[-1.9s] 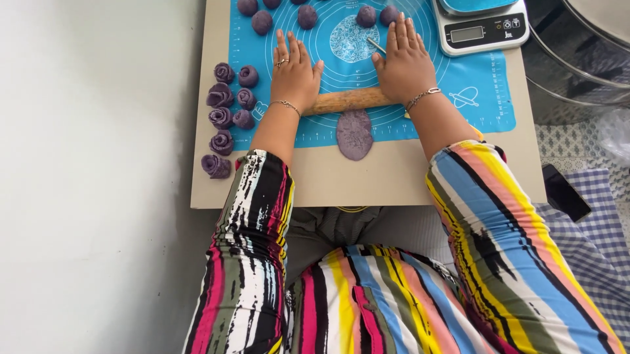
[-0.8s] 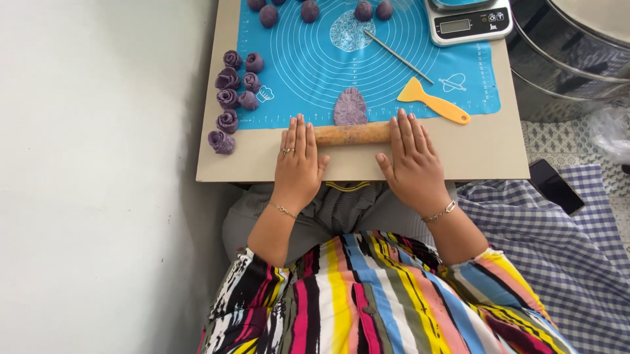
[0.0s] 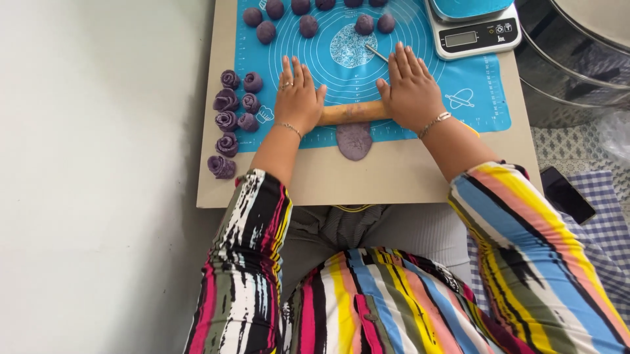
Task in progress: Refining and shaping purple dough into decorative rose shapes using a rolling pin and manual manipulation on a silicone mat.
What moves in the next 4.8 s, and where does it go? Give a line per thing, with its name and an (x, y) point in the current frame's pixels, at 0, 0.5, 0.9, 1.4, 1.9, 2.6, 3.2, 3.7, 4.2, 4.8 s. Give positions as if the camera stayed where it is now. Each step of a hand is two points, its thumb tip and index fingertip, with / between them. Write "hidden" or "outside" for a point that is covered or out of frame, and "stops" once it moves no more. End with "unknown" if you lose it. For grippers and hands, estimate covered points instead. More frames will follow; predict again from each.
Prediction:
wooden rolling pin: (354, 113) (352, 113) (354, 130) (352, 157) (354, 113) (352, 109) (353, 154) (354, 135) (350, 103) (352, 111)
left hand: (325, 86)/(304, 65) (325, 89)/(308, 73) (330, 127)/(314, 105) (335, 181)/(317, 147) (332, 89)/(312, 67) (326, 82)/(306, 60) (332, 177)/(316, 145) (328, 134)/(311, 107) (321, 68)/(299, 44) (323, 88)/(303, 66)
right hand: (379, 82)/(391, 54) (377, 83)/(389, 54) (382, 122)/(392, 96) (382, 179)/(397, 142) (379, 80)/(394, 54) (376, 68)/(392, 38) (382, 174)/(396, 137) (382, 132)/(395, 99) (379, 56)/(397, 25) (380, 77)/(392, 48)

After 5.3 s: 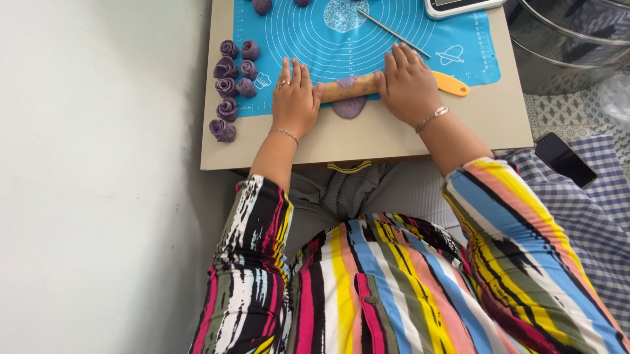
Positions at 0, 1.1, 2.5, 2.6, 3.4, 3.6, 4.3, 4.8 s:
wooden rolling pin: (348, 88) (348, 114) (343, 82) (341, 82) (391, 51) (394, 70) stops
flattened purple dough piece: (348, 99) (345, 113) (344, 91) stops
left hand: (322, 85)/(304, 65) (321, 140)/(308, 111) (330, 90)/(310, 51) (348, 118)/(332, 83) (351, 135)/(350, 111) (352, 135)/(350, 111) (350, 132)/(346, 107) (350, 131)/(343, 107)
right hand: (377, 73)/(387, 52) (381, 129)/(392, 97) (372, 83)/(371, 65) (373, 79)/(371, 67) (399, 81)/(413, 63) (399, 105)/(415, 85) (400, 107)/(409, 86) (338, 89)/(341, 64)

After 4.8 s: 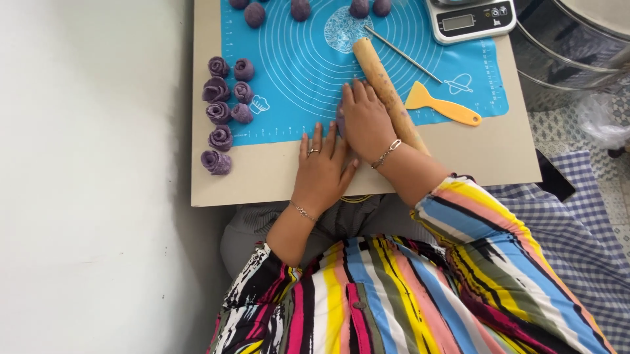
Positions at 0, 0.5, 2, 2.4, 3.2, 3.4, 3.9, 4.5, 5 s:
wooden rolling pin: (393, 101) (393, 101) (393, 101) (393, 101) (393, 101) (393, 101) (397, 90) (359, 110) (349, 132)
left hand: (358, 160)/(349, 134) (357, 161)/(348, 133) (337, 135)/(329, 123) (331, 126)/(324, 116) (324, 129)/(320, 119) (349, 143)/(337, 123) (359, 154)/(335, 127) (351, 152)/(317, 124) (341, 143)/(326, 127)
right hand: (341, 110)/(344, 85) (341, 99)/(341, 84) (353, 104)/(350, 104) (352, 115)/(351, 108) (368, 106)/(363, 99) (361, 116)/(360, 115) (391, 114)/(402, 98) (387, 126)/(378, 105) (389, 109)/(382, 98)

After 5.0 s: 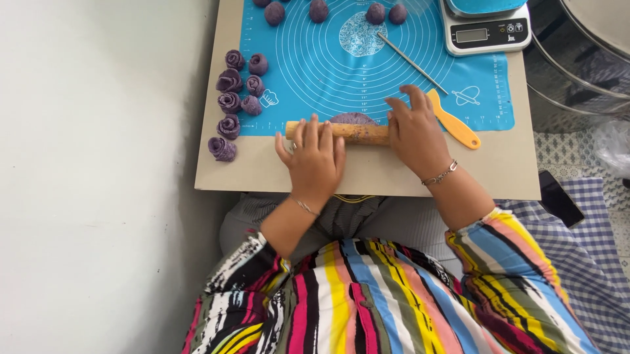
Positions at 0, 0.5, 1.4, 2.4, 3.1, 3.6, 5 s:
wooden rolling pin: (352, 134) (358, 131) (358, 115) (358, 133) (358, 109) (358, 119) (356, 106)
left hand: (342, 142)/(330, 126) (339, 106)/(329, 83) (338, 79)/(323, 61) (333, 115)/(321, 93) (333, 61)/(315, 46) (330, 90)/(315, 75) (323, 61)/(310, 41)
right hand: (393, 114)/(387, 103) (386, 98)/(397, 75) (394, 72)/(408, 47) (389, 110)/(404, 82) (396, 56)/(412, 28) (391, 82)/(409, 52) (391, 52)/(405, 23)

